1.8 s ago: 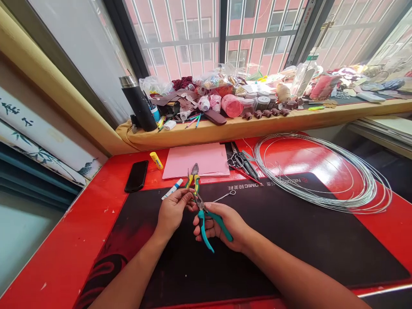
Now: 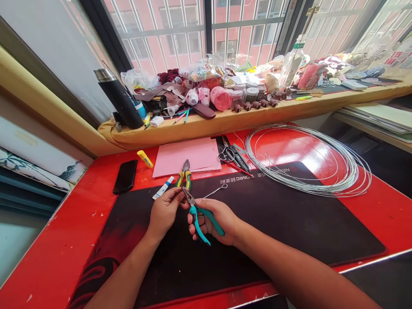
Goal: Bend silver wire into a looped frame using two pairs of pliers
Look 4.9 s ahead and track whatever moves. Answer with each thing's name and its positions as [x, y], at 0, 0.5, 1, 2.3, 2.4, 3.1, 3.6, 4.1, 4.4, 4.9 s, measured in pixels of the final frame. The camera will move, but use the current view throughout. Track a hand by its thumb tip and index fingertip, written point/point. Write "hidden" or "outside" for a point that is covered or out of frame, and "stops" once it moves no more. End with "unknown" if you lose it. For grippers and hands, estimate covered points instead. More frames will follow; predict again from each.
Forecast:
teal-handled pliers: [198, 212] [228, 177] [237, 170] stops
short silver wire piece: [183, 190] [197, 187] [214, 189] stops
silver wire with looped end: [215, 191] [215, 191] [221, 190] [214, 200] stops
left hand: [186, 192]/[188, 190] [198, 194]/[196, 193] [211, 190]/[211, 193] [216, 191]/[210, 193] stops
right hand: [196, 200]/[185, 207] [228, 169]/[220, 167] [240, 163]/[233, 159] stops

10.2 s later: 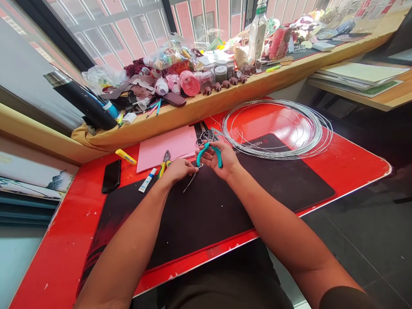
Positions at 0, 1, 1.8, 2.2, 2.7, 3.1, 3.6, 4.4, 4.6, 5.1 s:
teal-handled pliers: [209, 150] [217, 142] [215, 145] [214, 145] [213, 145] stops
right hand: [210, 144]/[207, 141] [220, 137]/[217, 135] [217, 139]/[215, 136] [217, 139]/[215, 136] [216, 140]/[214, 137] [216, 140]/[213, 138] stops

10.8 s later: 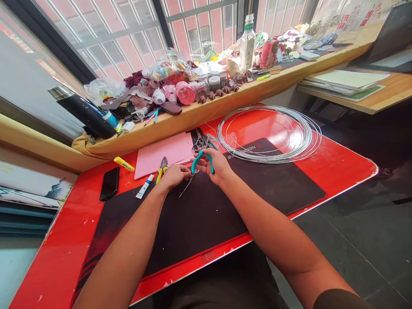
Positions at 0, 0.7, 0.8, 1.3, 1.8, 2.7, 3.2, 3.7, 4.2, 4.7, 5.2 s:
teal-handled pliers: [202, 157] [186, 174] [183, 178] [176, 186] [176, 187] [178, 187] [177, 186] [177, 186] [179, 184] [177, 185] [173, 190]
short silver wire piece: [192, 174] [159, 166] [156, 163] [157, 164] [159, 167] [159, 168] [161, 168] [161, 170] [158, 169] stops
left hand: [195, 174]/[190, 178] [167, 173]/[165, 173] [165, 175]/[164, 174] [158, 175]/[158, 180] [160, 178]/[159, 182] [159, 179]/[157, 183] [159, 180]/[158, 184] [159, 182]/[154, 186] [157, 181]/[157, 184] [158, 182]/[152, 188] [158, 182]/[153, 188]
right hand: [202, 152]/[200, 149] [183, 168]/[181, 169] [179, 173]/[178, 173] [170, 186]/[169, 184] [170, 189]/[168, 185] [171, 188]/[168, 182] [172, 190]/[170, 182] [173, 192]/[169, 183] [175, 189]/[169, 180] [173, 192]/[168, 183] [165, 194]/[167, 192]

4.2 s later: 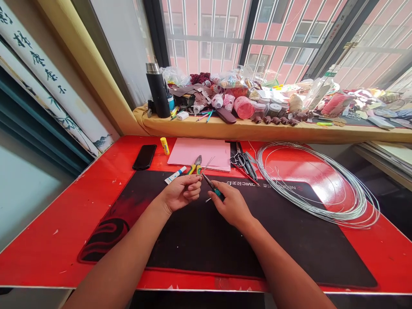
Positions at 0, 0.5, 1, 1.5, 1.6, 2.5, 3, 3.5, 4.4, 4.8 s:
short silver wire piece: [206, 167] [205, 168] [204, 168] [205, 165] [204, 164] [203, 159] [203, 157] [202, 162] stops
left hand: [201, 178]/[199, 180] [200, 179]/[194, 182] [200, 179]/[194, 183] [204, 178]/[203, 181] [205, 176]/[205, 179] [202, 173]/[203, 176] [201, 172]/[202, 173] [200, 172]/[198, 174] [199, 174]/[192, 180] [198, 174]/[191, 181]
right hand: [211, 192]/[206, 181] [208, 194]/[205, 183] [206, 194]/[201, 192] [206, 194]/[201, 192] [207, 194]/[201, 190] [221, 186]/[202, 196] [213, 193]/[200, 191] [206, 193]/[202, 189] [207, 191]/[204, 192] [207, 192]/[204, 192]

